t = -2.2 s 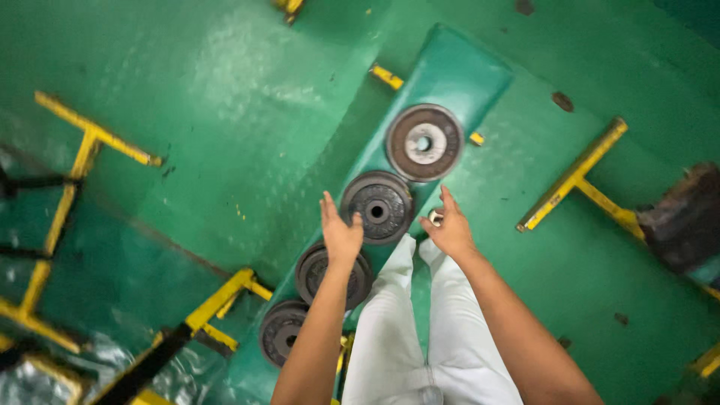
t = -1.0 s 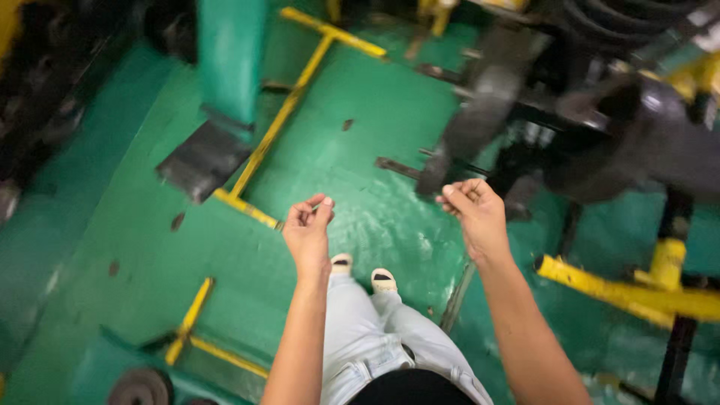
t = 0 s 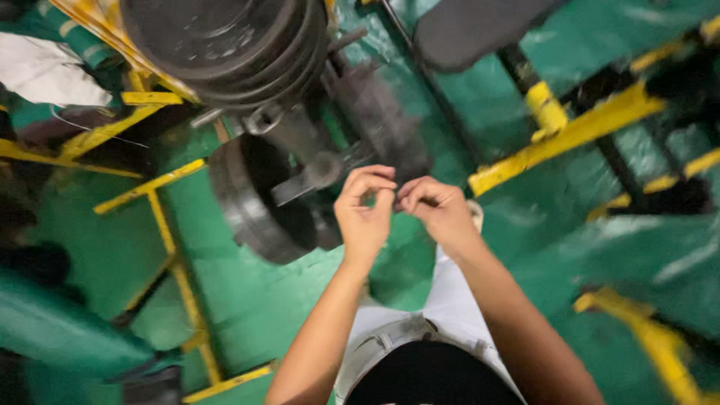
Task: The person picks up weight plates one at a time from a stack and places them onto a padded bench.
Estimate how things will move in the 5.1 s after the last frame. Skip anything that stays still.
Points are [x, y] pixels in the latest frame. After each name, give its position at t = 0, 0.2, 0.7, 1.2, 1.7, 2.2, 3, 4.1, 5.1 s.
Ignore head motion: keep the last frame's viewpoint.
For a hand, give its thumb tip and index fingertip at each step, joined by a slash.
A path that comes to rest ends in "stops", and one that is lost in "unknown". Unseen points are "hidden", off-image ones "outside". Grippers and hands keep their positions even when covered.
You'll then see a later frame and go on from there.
black Sports Authority 5 lb weight plate: hidden hidden hidden hidden outside outside outside outside [670, 213]
left hand: [386, 182]/[390, 182] [415, 122]/[413, 112] [462, 49]/[443, 35] [498, 30]/[472, 39] outside outside outside outside [536, 253]/[519, 296]
right hand: [408, 204]/[411, 207] [451, 166]/[450, 162] [529, 50]/[522, 48] [507, 9]/outside outside outside outside outside [498, 193]/[477, 196]

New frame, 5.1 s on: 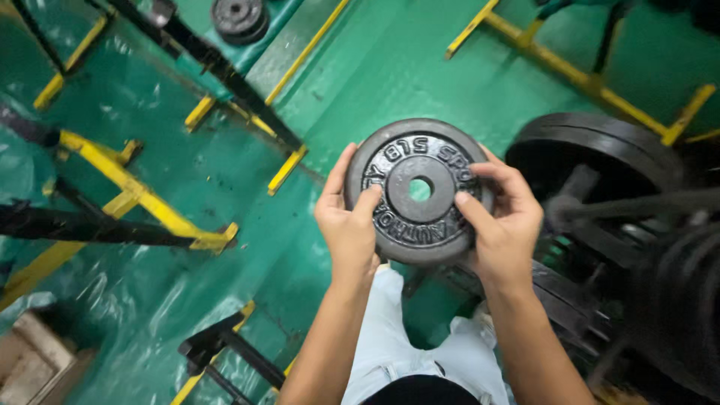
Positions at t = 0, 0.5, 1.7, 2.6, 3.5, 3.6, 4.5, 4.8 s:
black Sports Authority 5 lb weight plate: [420, 190] [247, 156] outside outside [200, 0] [202, 3] [212, 19] [214, 19]
left hand: [380, 191]/[355, 150] [274, 183]/[260, 157] [243, 24]/outside outside [200, 31]/[191, 31] [200, 32]/[191, 31] [198, 33]/[193, 31] [202, 36]/[198, 33]
right hand: [459, 201]/[473, 175] [320, 179]/[329, 159] [294, 15]/outside outside [222, 10]/[224, 3] [222, 11]/[224, 6] [230, 30]/[243, 25] [228, 25]/[240, 19]

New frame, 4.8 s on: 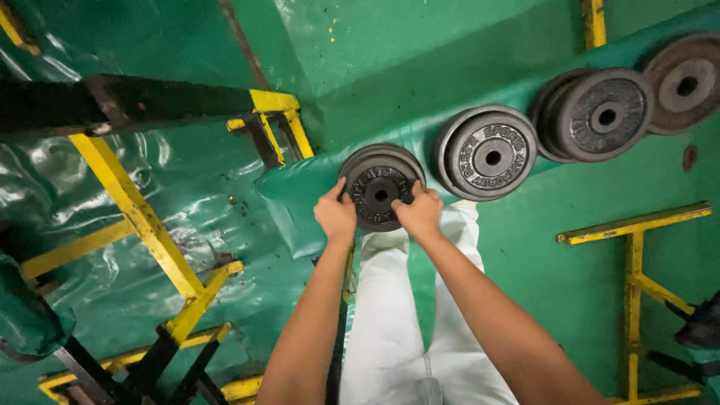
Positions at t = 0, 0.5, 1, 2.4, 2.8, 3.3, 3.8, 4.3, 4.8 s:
black Sports Authority 5 lb weight plate: [381, 195] [387, 266] [349, 326] stops
left hand: [346, 195]/[342, 179] [383, 269]/[374, 245] outside outside outside outside outside outside outside
right hand: [394, 204]/[420, 181] [502, 303]/[502, 279] outside outside outside outside outside outside outside

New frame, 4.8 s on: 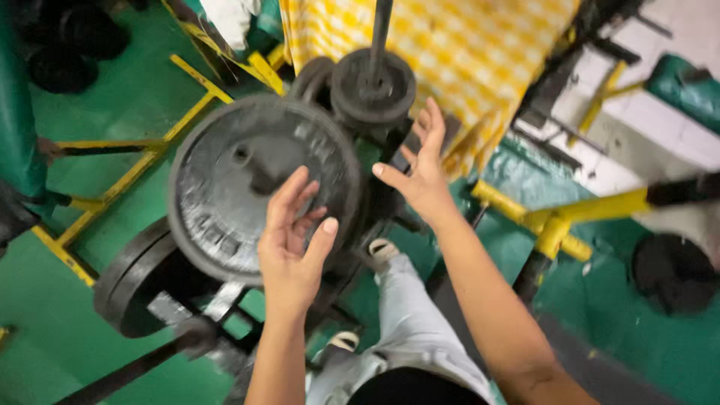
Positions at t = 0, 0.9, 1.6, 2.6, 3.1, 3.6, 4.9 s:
glossy black 5 lb weight plate: [374, 84] [348, 122] [364, 47] outside outside outside outside
left hand: [334, 218]/[303, 171] [312, 141]/[304, 134] [324, 76]/[287, 63] outside outside outside outside
right hand: [375, 166]/[432, 101] [374, 101]/[368, 89] [433, 4]/outside outside outside outside outside

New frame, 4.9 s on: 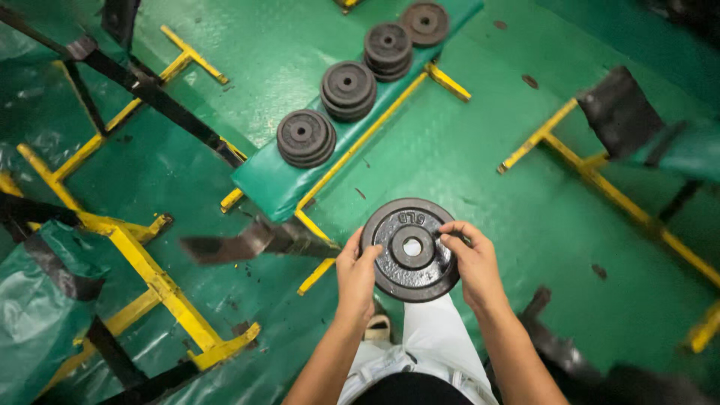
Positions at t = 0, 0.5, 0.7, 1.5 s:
glossy black 5 lb weight plate: [412, 249] [403, 165] [382, 159] [313, 145]
left hand: [377, 249]/[371, 226] [373, 170]/[363, 160] [356, 164]/[347, 157] [297, 146]/[287, 145]
right hand: [443, 240]/[441, 232] [424, 149]/[425, 131] [401, 145]/[405, 126] [331, 140]/[332, 133]

